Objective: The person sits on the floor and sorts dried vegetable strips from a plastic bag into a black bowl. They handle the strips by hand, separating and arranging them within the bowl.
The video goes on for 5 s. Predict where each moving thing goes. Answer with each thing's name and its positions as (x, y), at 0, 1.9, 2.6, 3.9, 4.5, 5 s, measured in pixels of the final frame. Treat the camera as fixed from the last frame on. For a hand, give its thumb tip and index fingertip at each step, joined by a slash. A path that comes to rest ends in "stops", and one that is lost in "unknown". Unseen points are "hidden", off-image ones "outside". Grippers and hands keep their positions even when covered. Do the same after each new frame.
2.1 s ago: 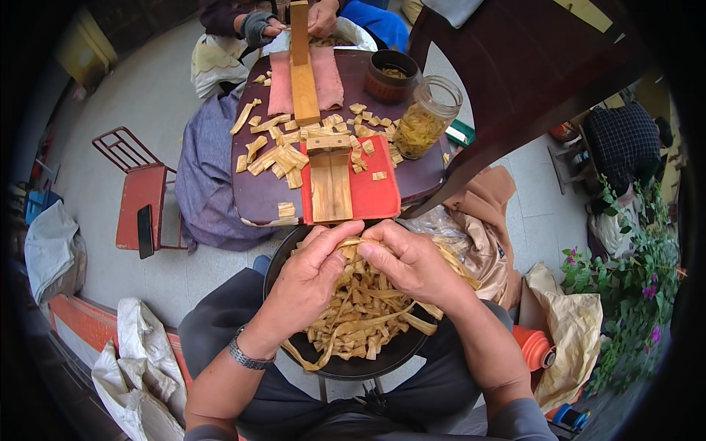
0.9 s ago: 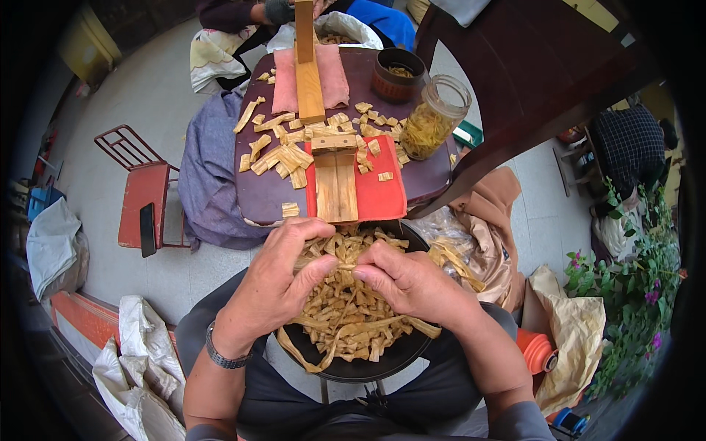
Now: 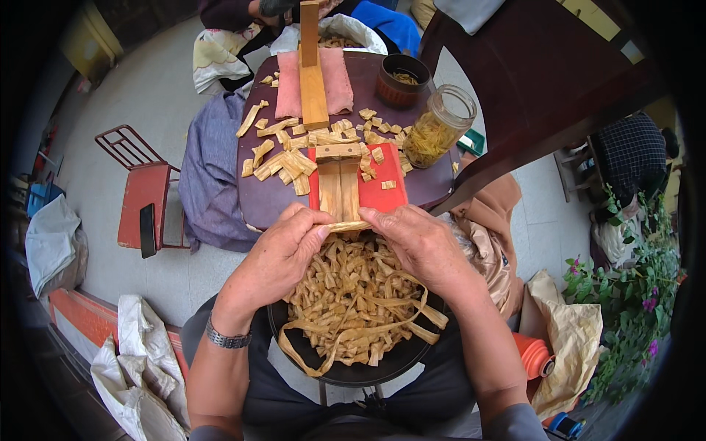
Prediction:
long tan dried strip: (349, 226) (355, 229) (439, 261) (381, 263) (389, 249) (376, 255)
left hand: (328, 233)/(328, 223) (343, 243)/(351, 244) (403, 309)/(415, 308) (371, 266)/(374, 256) (370, 256)/(376, 250) (365, 257)/(362, 257)
right hand: (384, 236)/(366, 209) (353, 318)/(324, 306) (371, 315)/(366, 298) (384, 269)/(381, 263) (403, 253)/(377, 244) (379, 266)/(376, 263)

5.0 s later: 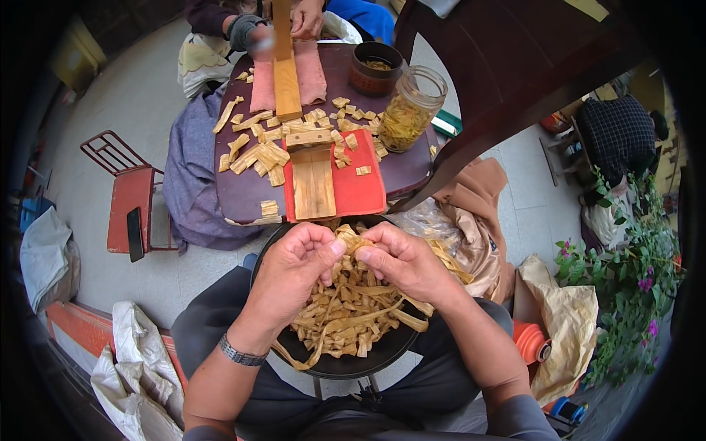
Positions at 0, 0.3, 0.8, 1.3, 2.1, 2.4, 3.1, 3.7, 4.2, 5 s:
long tan dried strip: (353, 241) (353, 248) (341, 246) (342, 257) (321, 213) (320, 181) (417, 238) (474, 218) (298, 211) hidden
left hand: (341, 243)/(338, 244) (336, 248)/(337, 250) (313, 239)/(313, 248) (329, 270)/(335, 241) (295, 213)/(304, 212) (297, 177)/(295, 177) (346, 284)/(345, 252) (554, 163)/(537, 198) unknown
right hand: (357, 253)/(355, 250) (365, 256)/(350, 247) (357, 259)/(364, 262) (345, 266)/(345, 255) (355, 224)/(337, 202) (348, 186)/(341, 174) (329, 273)/(317, 260) (450, 251)/(450, 227) (438, 231)/(436, 225) unknown

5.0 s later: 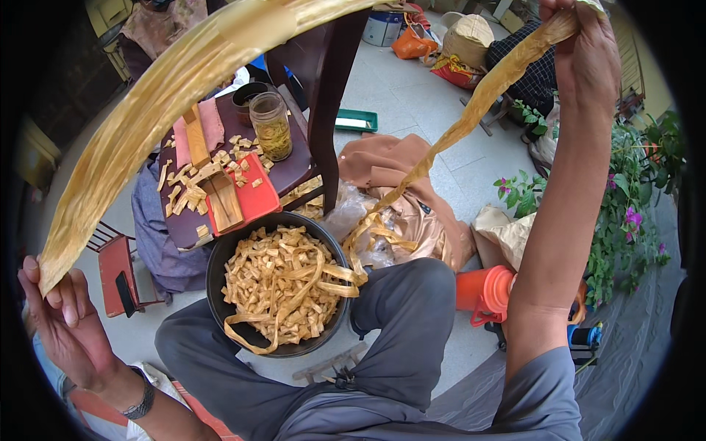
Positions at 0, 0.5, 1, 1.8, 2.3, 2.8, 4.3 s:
long tan dried strip: (331, 11) (305, 223) (285, 194) (247, 208) (254, 231) (258, 226) (278, 206)
left hand: (29, 285)/(37, 267) (221, 254)/(233, 244) (257, 257)/(262, 231) (255, 246)/(268, 238) (242, 247)/(244, 240) (247, 242)/(255, 234) (246, 256)/(244, 240)
right hand: outside (409, 148)/(405, 125) (249, 259)/(218, 249) (227, 257)/(220, 240) (252, 220)/(256, 233) (246, 233)/(261, 231) (242, 246)/(248, 240)

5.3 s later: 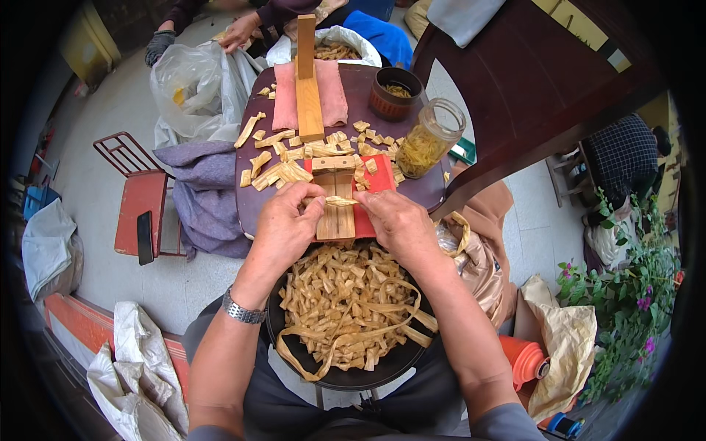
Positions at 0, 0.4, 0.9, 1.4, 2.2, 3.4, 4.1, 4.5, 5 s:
long tan dried strip: (342, 201) (351, 225) (370, 223) (361, 257) (352, 271) (335, 253) (409, 256) (413, 265) (340, 211)
left hand: (320, 200)/(320, 199) (316, 221)/(307, 221) (334, 237)/(363, 233) (361, 298)/(370, 298) (341, 276)/(349, 262) (303, 236)/(304, 244) (343, 289)/(340, 275) (333, 318)/(319, 319) (319, 213)/(321, 208)
right hand: (368, 209)/(359, 194) (368, 230)/(361, 218) (334, 332)/(311, 320) (357, 269)/(363, 265) (348, 282)/(354, 278) (350, 264)/(357, 265) (338, 281)/(345, 278) (346, 325)/(363, 316) (368, 218)/(361, 206)

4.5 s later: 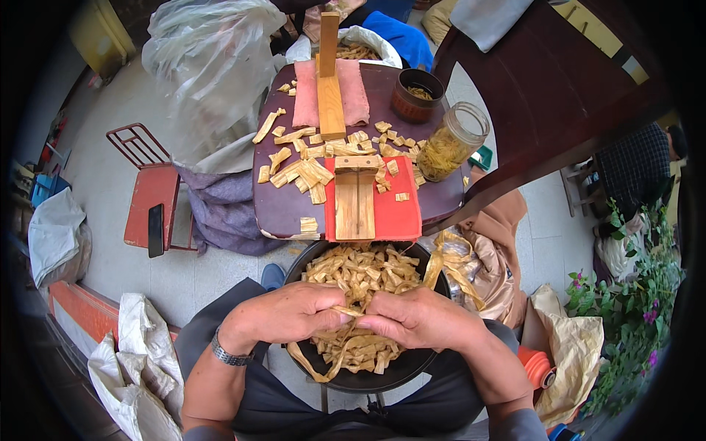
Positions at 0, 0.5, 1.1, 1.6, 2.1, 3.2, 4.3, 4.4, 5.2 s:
long tan dried strip: (432, 268) (360, 211) (344, 300) (398, 231) (377, 264) (432, 257) (438, 275) (438, 275) (382, 212)
left hand: (349, 319)/(334, 319) (338, 212)/(340, 206) (353, 233)/(377, 262) (392, 259)/(407, 259) (360, 272)/(369, 256) (370, 262)/(365, 240) (361, 326)/(340, 324) (355, 330)/(332, 329) (329, 213)/(328, 207)
right hand: (362, 327)/(380, 318) (387, 219)/(381, 207) (361, 292)/(350, 281) (374, 301)/(373, 280) (383, 249)/(385, 262) (375, 248)/(371, 265) (371, 319)/(379, 311) (375, 323)/(382, 314) (394, 218)/(391, 209)

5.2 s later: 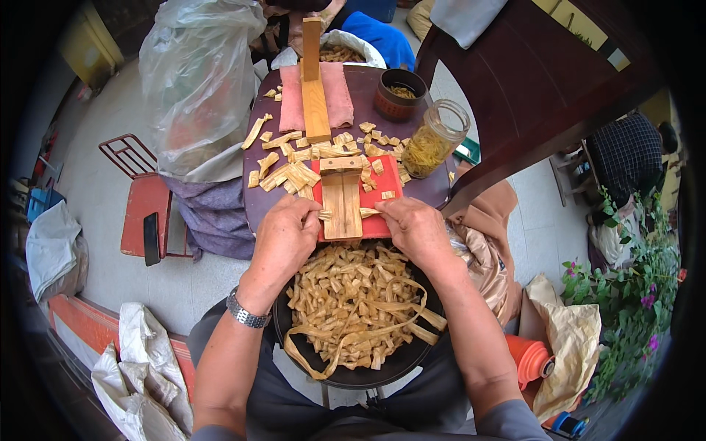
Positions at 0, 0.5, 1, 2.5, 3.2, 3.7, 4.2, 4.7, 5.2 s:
long tan dried strip: (370, 212) (383, 237) (395, 237) (352, 261) (353, 260) (416, 267) (344, 212) (365, 217) (349, 241)
left hand: (318, 215)/(316, 209) (346, 242)/(373, 260) (369, 288)/(375, 284) (353, 270)/(353, 261) (355, 282)/(348, 243) (349, 344)/(334, 340) (324, 221)/(327, 208) (316, 223)/(319, 219) (313, 217)/(330, 215)
right hand: (381, 216)/(379, 208) (332, 325)/(311, 315) (353, 275)/(354, 260) (361, 252)/(362, 260) (353, 262)/(356, 263) (356, 337)/(379, 331) (370, 223)/(361, 206) (378, 221)/(376, 212) (334, 258)/(334, 239)

